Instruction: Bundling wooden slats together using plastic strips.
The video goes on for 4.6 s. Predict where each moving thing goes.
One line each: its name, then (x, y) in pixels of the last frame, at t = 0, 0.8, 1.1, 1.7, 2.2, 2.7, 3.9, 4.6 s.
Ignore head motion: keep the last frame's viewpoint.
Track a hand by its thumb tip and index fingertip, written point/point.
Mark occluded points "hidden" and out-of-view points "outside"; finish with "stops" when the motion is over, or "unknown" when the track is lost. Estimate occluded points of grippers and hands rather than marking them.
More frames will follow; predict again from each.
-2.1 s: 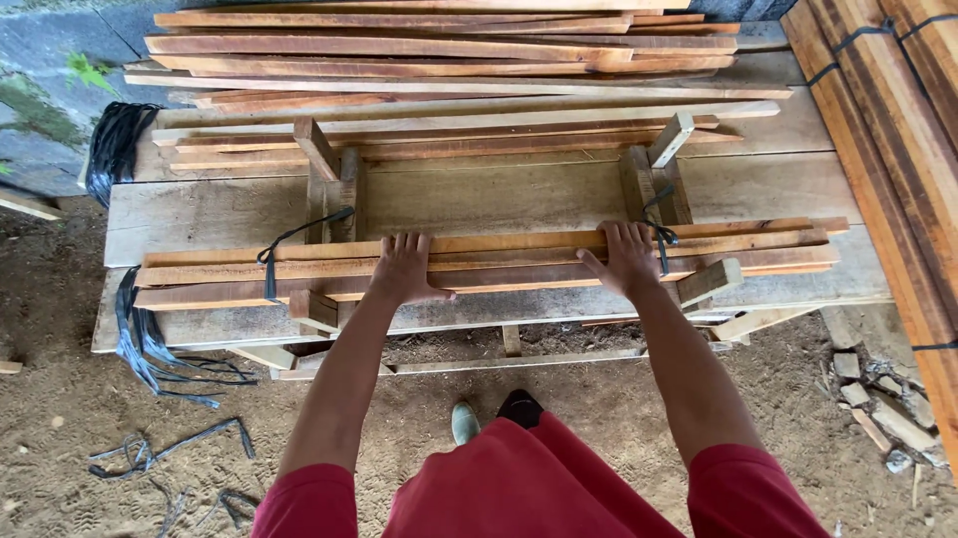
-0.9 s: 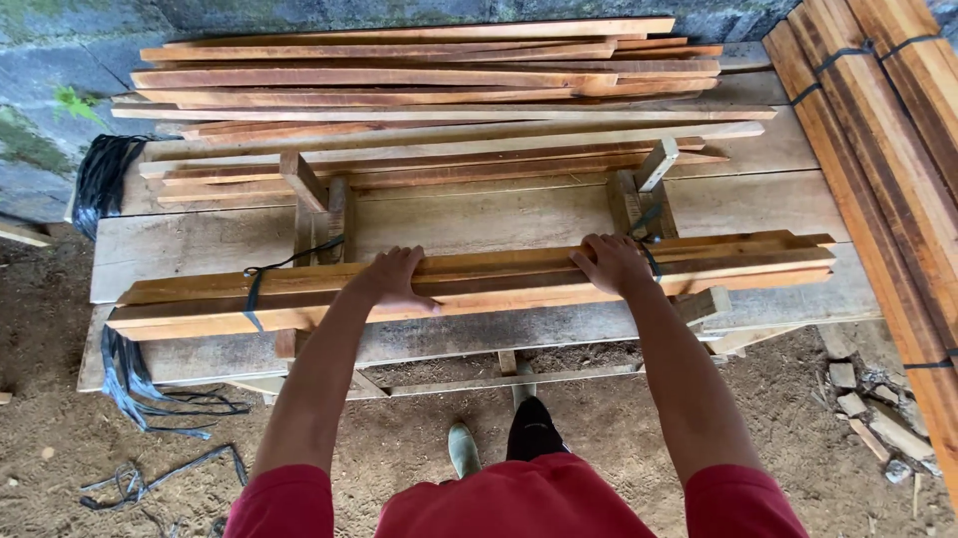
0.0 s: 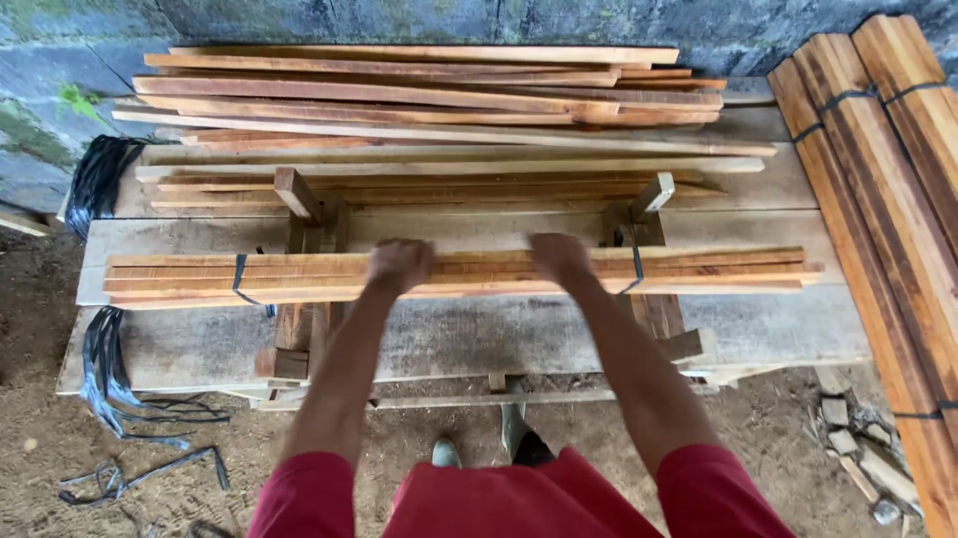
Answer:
tied bundle of wooden slats: (464, 273) (465, 281) (464, 273) (466, 296) (465, 293) (467, 303) stops
left hand: (433, 251)/(420, 257) (411, 303)/(392, 260) (406, 298)/(391, 256) (417, 321)/(388, 279) (421, 306)/(396, 273) (423, 324)/(397, 282) (381, 326)/(384, 278) (423, 328)/(408, 284)
right hand: (531, 253)/(537, 244) (556, 299)/(572, 250) (560, 298)/(576, 252) (558, 319)/(579, 277) (558, 310)/(570, 271) (561, 322)/(579, 278) (568, 323)/(568, 281) (558, 327)/(557, 281)

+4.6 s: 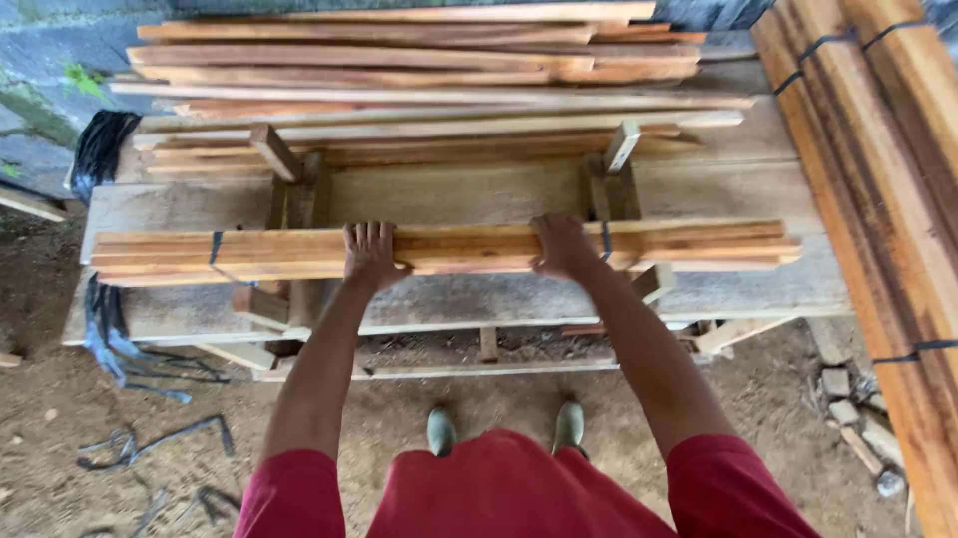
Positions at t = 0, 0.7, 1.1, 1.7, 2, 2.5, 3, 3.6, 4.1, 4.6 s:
tied bundle of wooden slats: (449, 250) (423, 243) (419, 248) (420, 249) (415, 247) (414, 249) (448, 252) (467, 250) (456, 246) (465, 254)
left hand: (408, 271)/(392, 229) (576, 271)/(554, 217) (602, 279)/(602, 221) (608, 269)/(605, 223) (612, 271)/(603, 222) (610, 271)/(617, 216) (454, 276)/(456, 221) (440, 270)/(415, 235) (444, 273)/(416, 236) (446, 274)/(427, 235)
right hand: (538, 266)/(536, 222) (626, 255)/(616, 213) (678, 273)/(669, 215) (678, 267)/(676, 222) (671, 269)/(671, 220) (666, 237)/(666, 211) (596, 263)/(614, 218) (477, 271)/(494, 234) (476, 270)/(497, 233) (475, 236)/(501, 241)

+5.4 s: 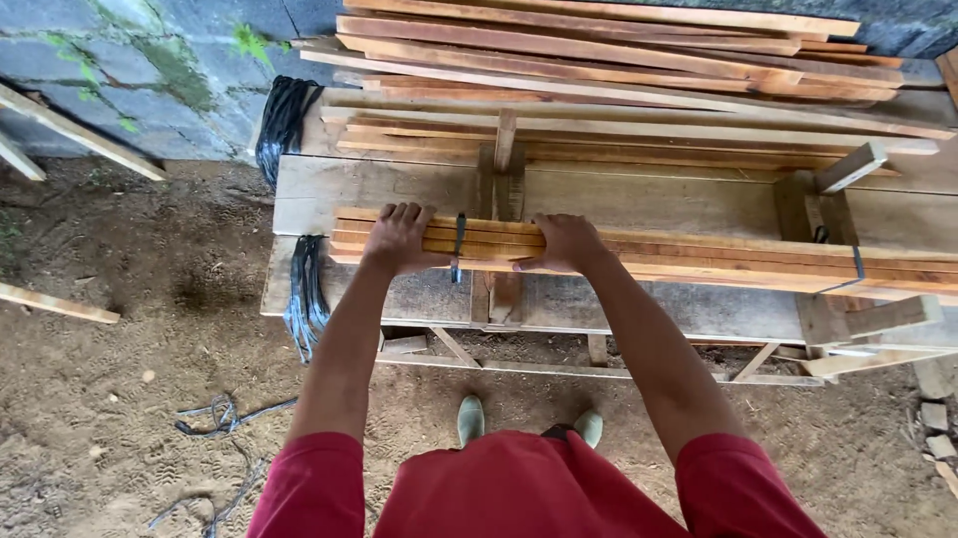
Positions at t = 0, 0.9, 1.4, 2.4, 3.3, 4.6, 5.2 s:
tied bundle of wooden slats: (681, 259) (674, 262) (681, 262) (706, 265) (654, 255) (639, 242) (651, 231)
left hand: (452, 256)/(432, 210) (314, 218)/(340, 203) (319, 219)/(340, 219) (382, 205)/(375, 201) (603, 274)/(590, 227) (600, 222)/(586, 202) (614, 240)/(613, 199)
right hand: (518, 271)/(538, 228) (454, 270)/(474, 221) (430, 256)/(431, 217) (488, 270)/(491, 220) (685, 282)/(701, 241) (673, 225)/(681, 220) (688, 241)/(709, 194)

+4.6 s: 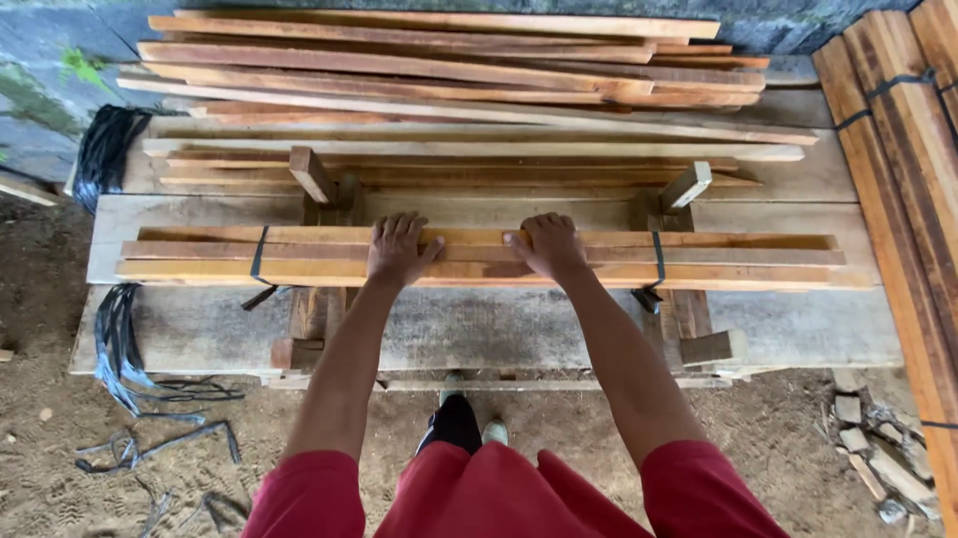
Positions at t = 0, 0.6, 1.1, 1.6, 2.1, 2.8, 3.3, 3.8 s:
tied bundle of wooden slats: (482, 257) (481, 247) (481, 250) (480, 245) (497, 216) (499, 209) (493, 212) (496, 217)
left hand: (437, 239)/(425, 218) (447, 258)/(442, 216) (400, 281)/(388, 217) (399, 271)/(411, 217) (395, 227)/(393, 196) (451, 228)/(448, 176) (429, 237)/(435, 187) (426, 241)/(422, 181)
right hand: (514, 237)/(527, 230) (516, 256)/(533, 207) (588, 283)/(590, 223) (598, 267)/(591, 222) (612, 234)/(609, 191) (493, 238)/(485, 179) (577, 243)/(574, 187) (584, 246)/(583, 196)

